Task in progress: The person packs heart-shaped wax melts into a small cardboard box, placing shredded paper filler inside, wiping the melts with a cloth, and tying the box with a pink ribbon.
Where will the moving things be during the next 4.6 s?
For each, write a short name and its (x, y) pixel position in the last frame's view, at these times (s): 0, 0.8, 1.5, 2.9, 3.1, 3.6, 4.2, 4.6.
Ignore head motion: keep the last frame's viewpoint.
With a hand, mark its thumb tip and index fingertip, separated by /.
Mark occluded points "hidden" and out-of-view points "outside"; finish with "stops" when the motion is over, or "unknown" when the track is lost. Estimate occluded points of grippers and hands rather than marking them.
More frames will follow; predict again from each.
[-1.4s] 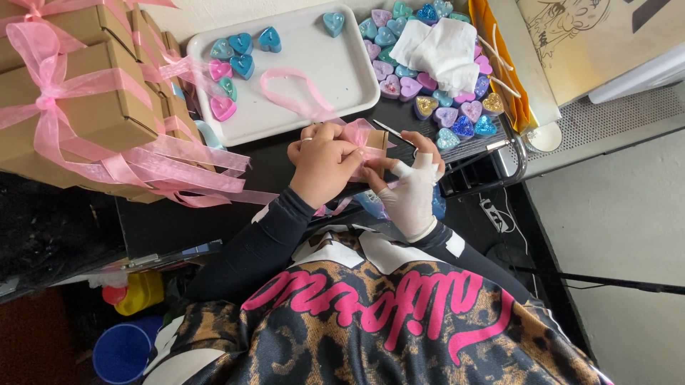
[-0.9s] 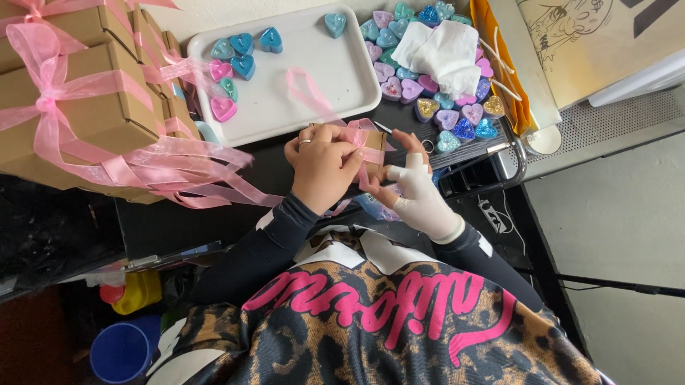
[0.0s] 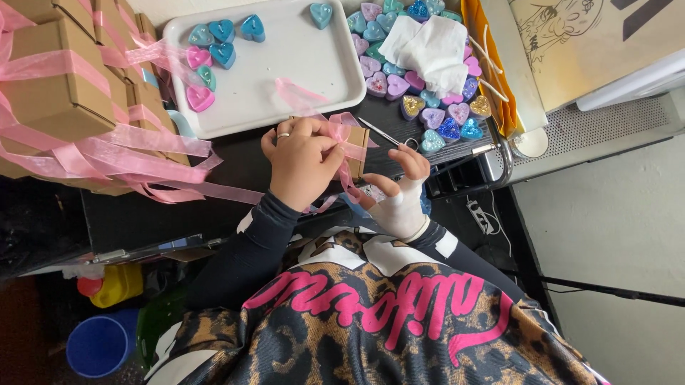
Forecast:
small brown cardboard box: (344, 148) (345, 149) (343, 157) (329, 157) (324, 158) (333, 160) (346, 158) (342, 158)
sheer pink ribbon: (341, 139) (344, 148) (344, 159) (324, 163) (321, 163) (333, 171) (341, 168) (334, 167)
left hand: (340, 150)/(335, 150) (340, 149)/(334, 150) (342, 162)/(336, 159) (321, 166)/(328, 146) (320, 162)/(301, 126) (318, 200)/(304, 201) (316, 187)/(303, 194) (330, 199)/(327, 196)
right hand: (354, 189)/(372, 175) (352, 213)/(361, 188) (382, 233)/(400, 223) (334, 171)/(340, 155) (335, 164)/(339, 151) (350, 159)/(352, 157) (366, 180)/(343, 165) (346, 179)/(337, 162)

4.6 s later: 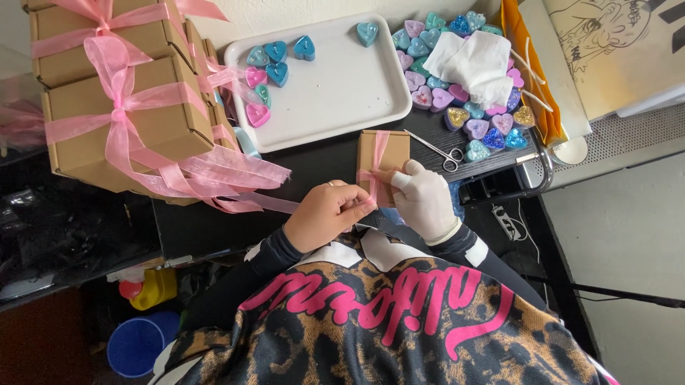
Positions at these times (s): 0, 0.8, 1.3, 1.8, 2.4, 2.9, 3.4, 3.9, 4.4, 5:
small brown cardboard box: (383, 168) (381, 170) (380, 172) (369, 171) (372, 168) (373, 168) (373, 159) stops
left hand: (372, 207)/(368, 204) (380, 180)/(379, 163) (379, 183)/(379, 177) (377, 177)/(360, 117) (371, 169)/(376, 158) (377, 171)/(369, 132) (369, 175)/(355, 129) (341, 208)/(336, 204) (353, 214)/(351, 205) (357, 218)/(349, 220)
right hand: (386, 189)/(378, 172) (397, 185)/(385, 177) (409, 158)/(409, 142) (356, 176)/(365, 146) (382, 173)/(399, 161) (376, 171)/(398, 146) (390, 157)/(395, 159) (408, 132)/(418, 140) (400, 146)/(406, 136) (393, 129)/(401, 133)

